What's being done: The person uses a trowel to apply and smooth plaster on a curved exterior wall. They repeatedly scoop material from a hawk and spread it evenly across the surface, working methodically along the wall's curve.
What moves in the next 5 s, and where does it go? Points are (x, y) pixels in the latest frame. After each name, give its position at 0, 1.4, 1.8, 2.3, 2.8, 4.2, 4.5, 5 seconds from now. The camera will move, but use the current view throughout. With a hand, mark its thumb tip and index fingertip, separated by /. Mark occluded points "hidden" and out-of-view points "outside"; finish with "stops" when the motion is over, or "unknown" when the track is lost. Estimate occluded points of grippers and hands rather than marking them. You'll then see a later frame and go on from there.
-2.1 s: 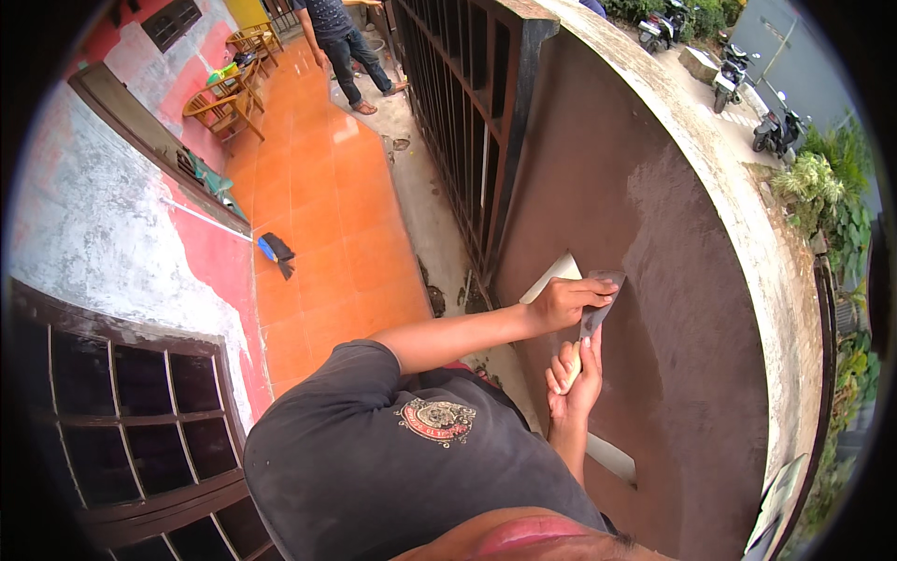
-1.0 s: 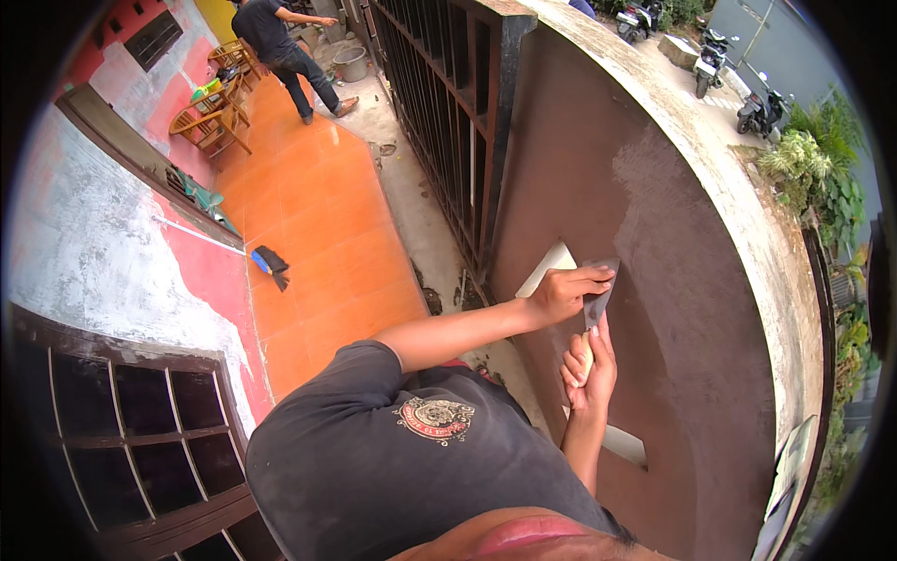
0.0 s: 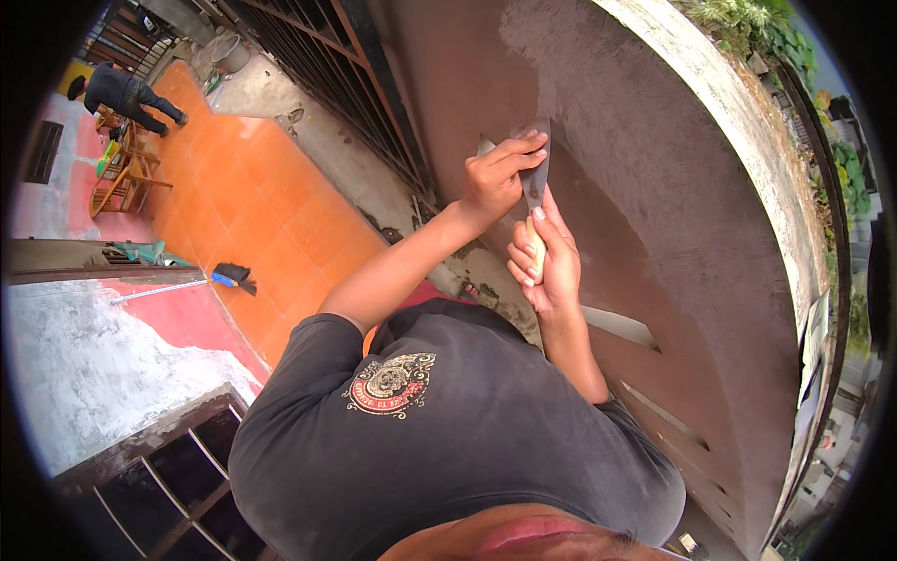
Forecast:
metal putty knife with wooden handle: (534, 195) (543, 207) (537, 175) (605, 220) (611, 226) (437, 285) (449, 312) (515, 279)
left hand: (529, 157)/(539, 153) (539, 158)/(548, 154) (530, 134)/(543, 126) (491, 231)/(502, 227) (450, 240)/(455, 236) (406, 368)/(429, 334) (454, 350)/(489, 343) (472, 327)/(492, 317)
right hand: (543, 212)/(539, 181) (552, 211)/(541, 172) (548, 194)/(540, 158) (603, 247)/(605, 204) (618, 254)/(614, 214) (436, 320)/(450, 297) (457, 341)/(463, 321) (509, 311)/(515, 295)

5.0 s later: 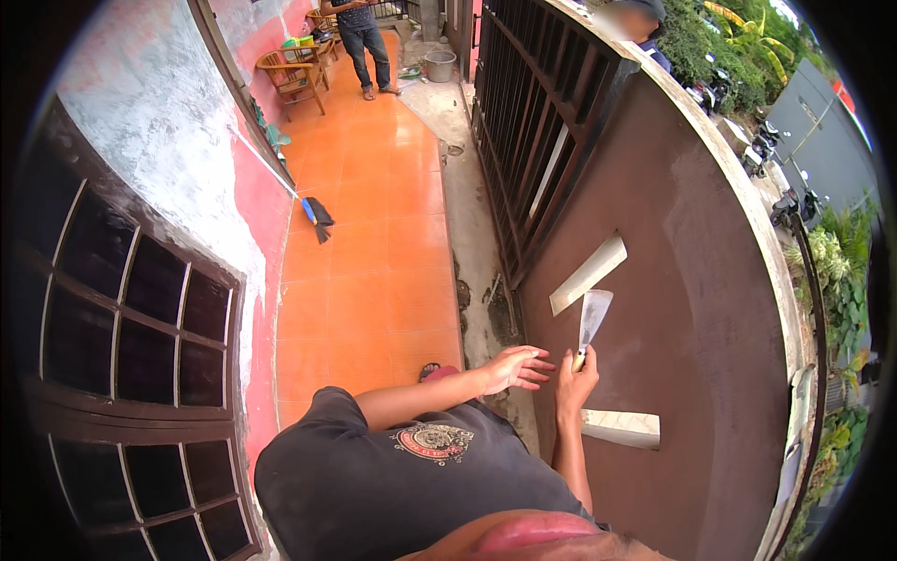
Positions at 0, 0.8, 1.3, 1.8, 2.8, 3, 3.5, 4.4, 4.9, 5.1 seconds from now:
metal putty knife with wooden handle: (589, 330) (557, 268) (555, 244) (605, 271) (634, 277) (636, 269) (644, 251) (645, 241) (639, 247) (637, 248)
left hand: (535, 349)/(548, 356) (548, 290)/(558, 310) (556, 261)/(569, 278) (595, 247)/(601, 250) (661, 243)/(652, 263) (665, 234)/(656, 253) (673, 220)/(663, 238) (672, 215)/(663, 230) (668, 224)/(657, 236) (669, 222)/(657, 235)
right hand: (570, 351)/(580, 344) (541, 286)/(545, 284) (544, 262)/(558, 259) (593, 292)/(593, 286) (629, 286)/(636, 276) (634, 278)/(641, 268) (638, 263)/(645, 252) (636, 257)/(643, 247) stops

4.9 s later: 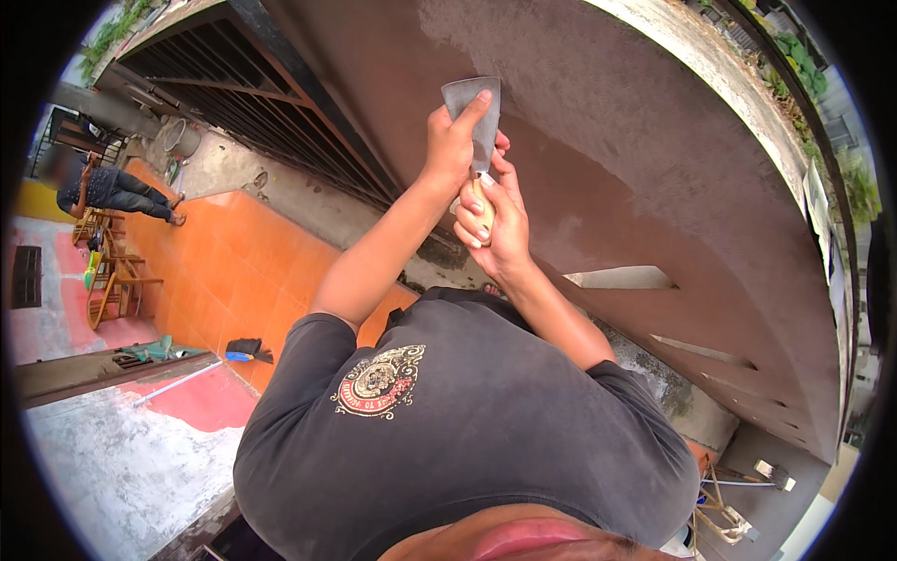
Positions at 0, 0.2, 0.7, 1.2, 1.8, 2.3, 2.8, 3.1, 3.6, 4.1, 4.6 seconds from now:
metal putty knife with wooden handle: (481, 151) (480, 155) (487, 133) (500, 153) (484, 140) (506, 180) (514, 177) (512, 170) (508, 166) (504, 159) (497, 166)
left hand: (488, 92)/(488, 112) (487, 89)/(486, 110) (490, 75)/(494, 96) (500, 88)/(505, 109) (475, 80)/(485, 99) (496, 124)/(506, 142) (513, 123)/(519, 141) (508, 118)/(515, 136) (505, 110)/(511, 129) (504, 103)/(509, 123) (499, 103)/(500, 125)
right hand: (487, 179)/(485, 153) (484, 175)/(483, 150) (499, 165)/(494, 139) (507, 175)/(499, 158) (497, 164)/(489, 147) (520, 200)/(508, 180) (530, 195)/(518, 179) (528, 189)/(515, 174) (522, 185)/(510, 171) (522, 182)/(509, 166) (512, 182)/(498, 170)

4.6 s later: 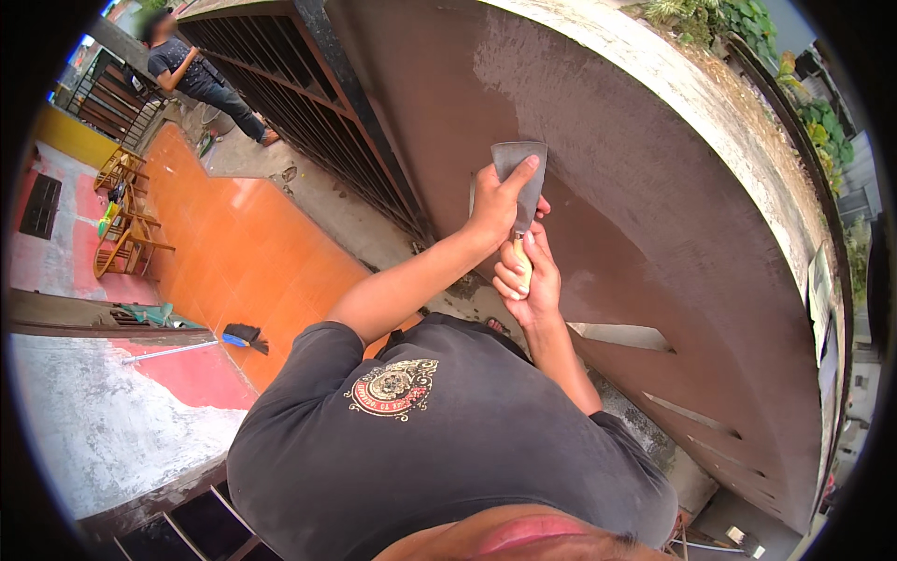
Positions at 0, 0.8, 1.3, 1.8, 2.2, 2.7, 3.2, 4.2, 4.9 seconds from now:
metal putty knife with wooden handle: (521, 213) (521, 203) (578, 244) (542, 215) (547, 172) (532, 190) (562, 220) (545, 241) (527, 215)
left hand: (534, 153)/(532, 173) (530, 137)/(530, 158) (498, 180)/(517, 198) (439, 208)/(455, 222) (401, 247)/(417, 261) (403, 278)/(420, 289) (489, 292)/(501, 298) (529, 196)/(548, 188) (509, 176)/(531, 169)
right hand: (533, 230)/(522, 217) (526, 218)/(520, 206) (588, 270)/(580, 248) (560, 231)/(549, 221) (570, 187)/(561, 178) (550, 194)/(549, 183) (579, 238)/(571, 219) (556, 252)/(548, 239) (539, 238)/(529, 225)

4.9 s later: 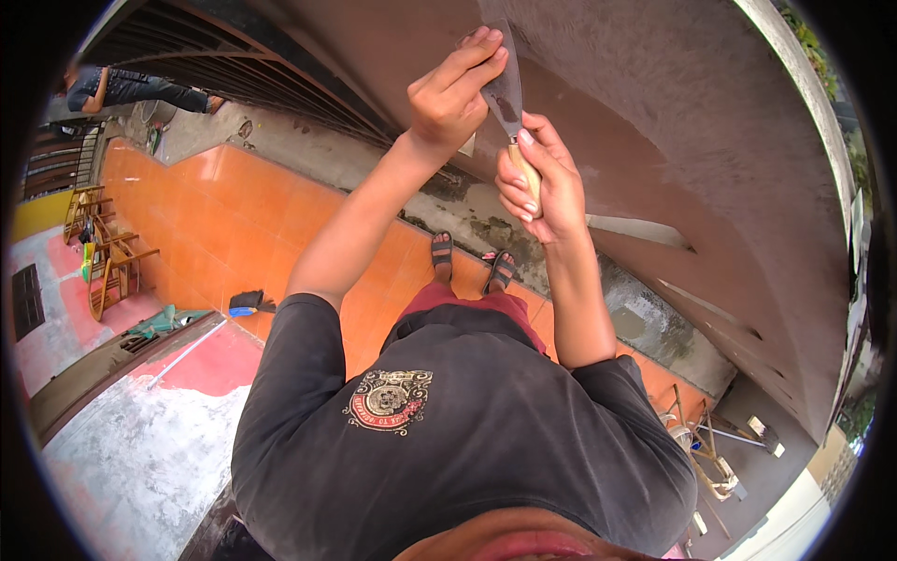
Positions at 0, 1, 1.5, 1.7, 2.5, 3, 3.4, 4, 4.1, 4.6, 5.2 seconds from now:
metal putty knife with wooden handle: (510, 115) (526, 127) (521, 127) (517, 121) (514, 134) (511, 131) (505, 129) (508, 129) (515, 138) (505, 111) (531, 129)
left hand: (478, 72)/(505, 59) (496, 80)/(518, 70) (490, 83)/(513, 72) (481, 79)/(510, 65) (482, 79)/(506, 71) (477, 74)/(504, 66) (471, 75)/(501, 63) (481, 80)/(507, 69) (481, 79)/(509, 69) (474, 66)/(501, 50) (489, 107)/(509, 86)
right hand: (530, 140)/(515, 126) (536, 142)/(526, 128) (535, 147)/(524, 134) (532, 144)/(519, 129) (526, 145)/(513, 133) (520, 138)/(507, 125) (522, 145)/(508, 129) (525, 145)/(512, 132) (527, 143)/(513, 131) (525, 129)/(511, 114) (549, 153)/(534, 129)

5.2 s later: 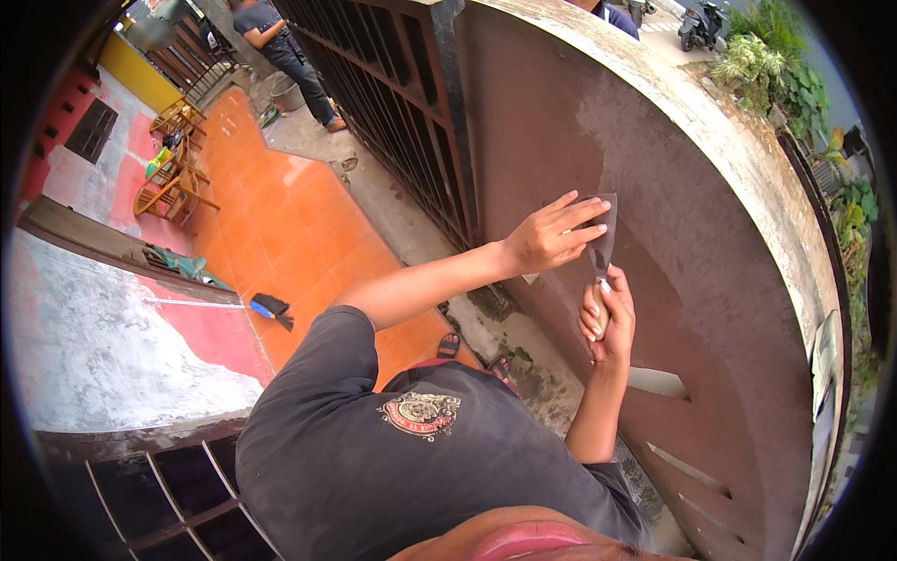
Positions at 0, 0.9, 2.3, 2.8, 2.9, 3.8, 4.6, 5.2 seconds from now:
metal putty knife with wooden handle: (601, 264) (641, 252) (591, 291) (579, 280) (578, 277) (591, 240) (584, 247) (598, 221)
left hand: (579, 240)/(599, 229) (534, 300)/(548, 301) (590, 252)/(600, 272) (588, 231)/(592, 259) (589, 232)/(593, 258) (613, 189)/(608, 220) (608, 199)/(604, 224) (619, 175)/(614, 198)
right hand: (606, 285)/(603, 265) (650, 271)/(643, 256) (599, 311)/(597, 296) (587, 294)/(583, 284) (587, 294)/(582, 286) (600, 255)/(593, 242) (590, 263)/(584, 251) (606, 243)/(601, 231)

